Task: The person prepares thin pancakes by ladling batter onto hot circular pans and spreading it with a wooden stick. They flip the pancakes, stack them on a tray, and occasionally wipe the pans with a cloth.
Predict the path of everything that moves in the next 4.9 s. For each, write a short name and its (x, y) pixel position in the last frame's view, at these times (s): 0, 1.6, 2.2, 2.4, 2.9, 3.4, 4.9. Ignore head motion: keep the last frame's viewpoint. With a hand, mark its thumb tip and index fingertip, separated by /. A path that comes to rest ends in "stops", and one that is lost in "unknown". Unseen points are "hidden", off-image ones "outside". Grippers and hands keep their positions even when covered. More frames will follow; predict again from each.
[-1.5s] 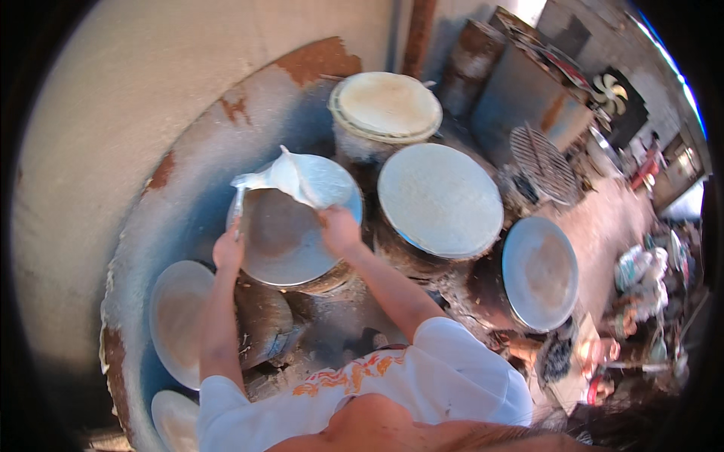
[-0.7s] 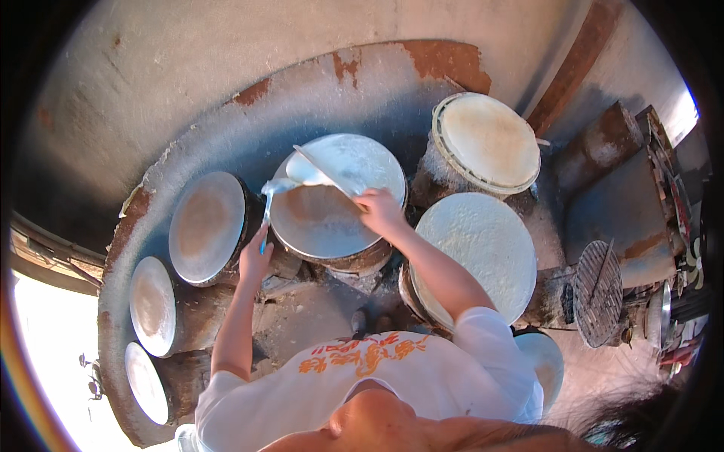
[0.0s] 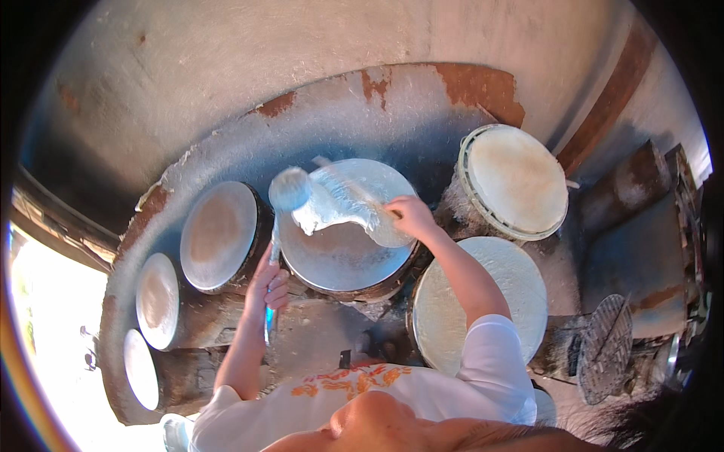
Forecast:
metal ladle: (277, 232) (205, 256) (176, 262) (198, 261) (283, 246) (302, 239) (218, 237)
wooden spreading stick: (356, 190) (291, 268) (320, 286) (357, 289) (402, 281) (368, 280) (256, 250)
left hand: (270, 268)/(271, 245) (199, 281)/(207, 258) (178, 294)/(182, 264) (200, 292)/(206, 264) (274, 278)/(285, 252) (301, 241)/(297, 242) (212, 240)/(216, 240)
right hand: (392, 221)/(381, 211) (285, 291)/(294, 284) (325, 299)/(330, 291) (354, 337)/(361, 324) (399, 323)/(406, 312) (384, 320)/(387, 308) (252, 286)/(259, 269)

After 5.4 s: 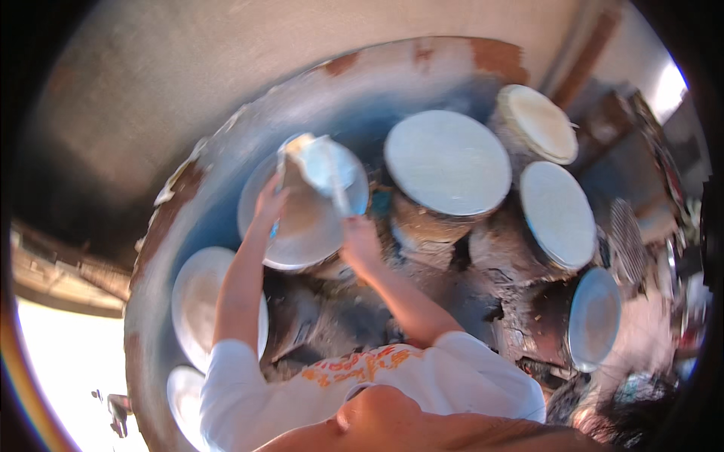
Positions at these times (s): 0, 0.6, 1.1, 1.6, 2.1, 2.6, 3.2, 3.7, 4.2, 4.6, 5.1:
metal ladle: (282, 169) (241, 211) (239, 231) (269, 253) (300, 260) (281, 309) (286, 282) (205, 332) (213, 335) (253, 262) (305, 198)
wooden spreading stick: (338, 190) (323, 179) (294, 177) (297, 166) (274, 206) (314, 206) (350, 207) (307, 274) (341, 253) (334, 240) (361, 204)
left hand: (285, 190)/(279, 174) (249, 236)/(241, 216) (260, 258)/(244, 240) (296, 280)/(275, 265) (329, 292)/(305, 279) (320, 328)/(292, 319) (310, 298)/(279, 282) (243, 355)/(215, 333) (256, 363)/(225, 340) (289, 292)/(262, 268) (300, 213)/(301, 204)
right hand: (342, 237)/(340, 224) (349, 220)/(341, 207) (333, 196)/(322, 190) (338, 172)/(324, 168) (321, 182)/(307, 185) (359, 169)/(342, 173) (398, 216)/(385, 210) (317, 294)/(316, 281) (359, 277)/(356, 265) (373, 251)/(365, 242) (391, 219)/(385, 208)

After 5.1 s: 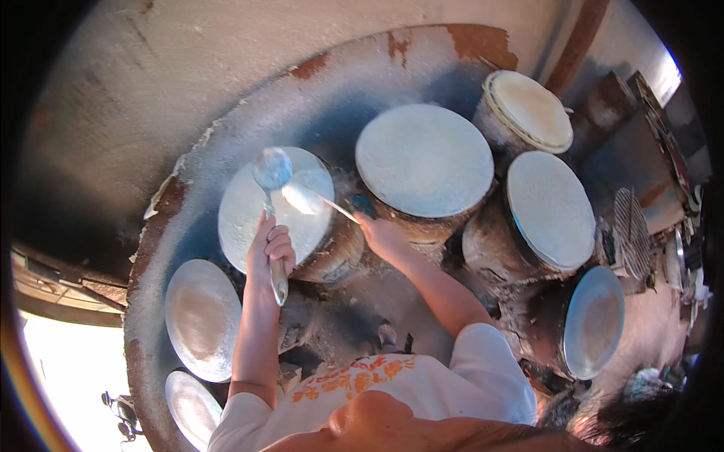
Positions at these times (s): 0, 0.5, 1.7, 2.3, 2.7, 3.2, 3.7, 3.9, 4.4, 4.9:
metal ladle: (270, 206) (261, 226) (193, 302) (185, 303) (169, 322) (174, 348) (193, 375) (206, 362) (227, 367) (235, 401)
wooden spreading stick: (337, 208) (335, 233) (220, 296) (212, 299) (192, 301) (204, 275) (193, 330) (183, 294) (196, 337) (213, 330)
left hand: (265, 221)/(267, 212) (270, 225)/(268, 233) (196, 306)/(198, 316) (195, 312)/(185, 301) (188, 336)/(174, 324) (195, 361)/(180, 353) (225, 388)/(207, 382) (236, 379)/(217, 373) (262, 388)/(241, 382) (267, 407)/(247, 404)
right hand: (368, 223)/(362, 211) (364, 253)/(360, 246) (249, 324)/(240, 308) (246, 324)/(234, 313) (234, 316)/(224, 309) (243, 288)/(234, 287) (220, 305)/(214, 310) (209, 278)/(204, 281) (220, 303)/(214, 312) (229, 285)/(221, 295)

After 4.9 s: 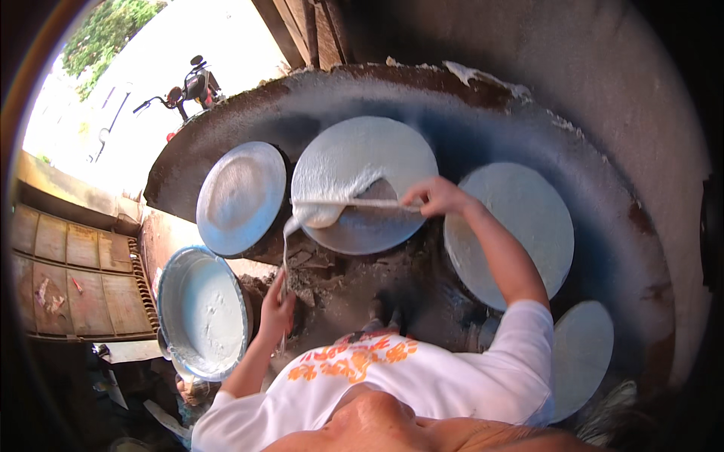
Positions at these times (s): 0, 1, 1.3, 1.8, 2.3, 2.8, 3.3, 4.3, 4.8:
metal ladle: (284, 258) (213, 251) (205, 261) (246, 254) (325, 232) (324, 201) (335, 226) (219, 299) (202, 302)
wooden spreading stick: (356, 203) (312, 239) (356, 249) (398, 240) (398, 206) (420, 207) (360, 230) (232, 300) (230, 324)
left hand: (297, 298)/(288, 272) (225, 293)/(216, 261) (216, 300)/(209, 268) (251, 299)/(246, 263) (320, 275)/(321, 238) (322, 203)/(323, 202) (337, 224)/(331, 233) (224, 308)/(223, 299) (204, 302)/(204, 313)
right hand: (417, 209)/(401, 202) (305, 260)/(310, 255) (345, 262)/(350, 257) (395, 262)/(399, 252) (409, 247)/(414, 233) (421, 258)/(427, 244) (359, 273)/(362, 262) (248, 322)/(250, 314) (238, 340)/(240, 328)

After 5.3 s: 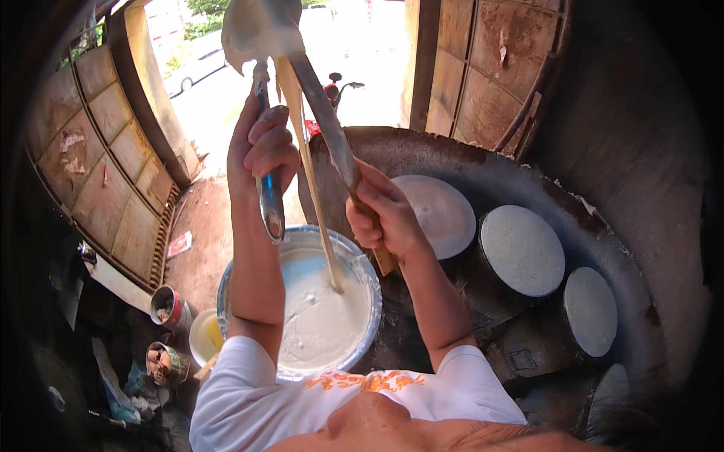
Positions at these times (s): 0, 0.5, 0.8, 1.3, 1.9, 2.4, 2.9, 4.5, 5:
metal ladle: (261, 90) (277, 209) (279, 209) (298, 252) (446, 199) (441, 199) (429, 191) (367, 222) (413, 190)
wooden spreading stick: (336, 141) (342, 218) (342, 236) (350, 276) (475, 257) (476, 256) (471, 231) (422, 200) (416, 203)
left hand: (256, 106)/(254, 141) (271, 218)/(274, 218) (271, 211)/(271, 213) (295, 249)/(285, 262) (435, 202)/(426, 212) (421, 214)/(436, 201) (416, 209)/(426, 196) (357, 247)/(358, 232) (411, 215)/(415, 235)
right hand: (365, 191)/(349, 165) (377, 260)/(364, 245) (366, 264)/(355, 253) (374, 303)/(364, 294) (464, 297)/(467, 283) (467, 293)/(474, 279) (459, 267)/(463, 255) (434, 233)/(429, 225) (442, 231)/(435, 227)

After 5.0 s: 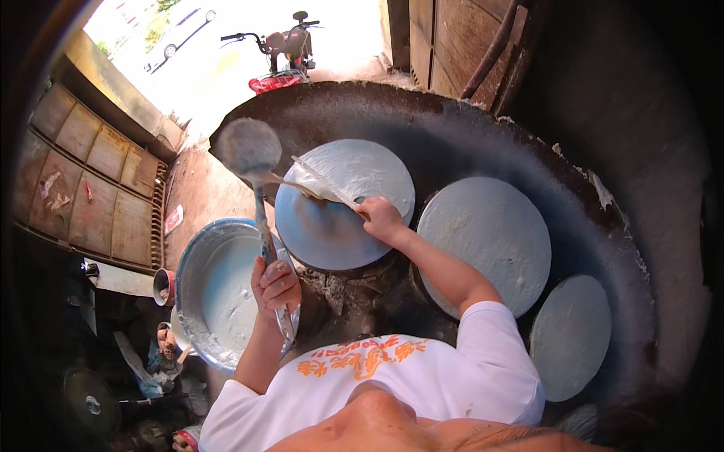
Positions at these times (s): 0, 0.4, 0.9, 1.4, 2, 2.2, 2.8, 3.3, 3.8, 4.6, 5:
metal ladle: (261, 215) (289, 244) (249, 249) (265, 252) (206, 248) (213, 260) (207, 272) (267, 255) (312, 225) (316, 245) (283, 317)
wooden spreading stick: (330, 186) (323, 194) (325, 215) (341, 202) (307, 238) (293, 239) (329, 286) (330, 290) (398, 232) (339, 243) (311, 287)
left hand: (255, 255)/(262, 280) (284, 264)/(283, 286) (245, 262)/(245, 287) (262, 253)/(257, 269) (207, 255)/(203, 278) (212, 257)/(203, 276) (205, 271)/(199, 293) (264, 256)/(250, 276) (302, 236)/(287, 254) (321, 243)/(310, 259) (252, 305)/(239, 324)
right hand: (367, 219)/(358, 214) (371, 220)/(360, 212) (381, 225)/(367, 218) (387, 225)/(375, 214) (317, 277)/(323, 261) (288, 252)/(293, 247) (326, 310)/(334, 298) (370, 291)/(372, 279) (401, 279)/(409, 267) (346, 275)/(351, 262) (322, 318)/(320, 305)

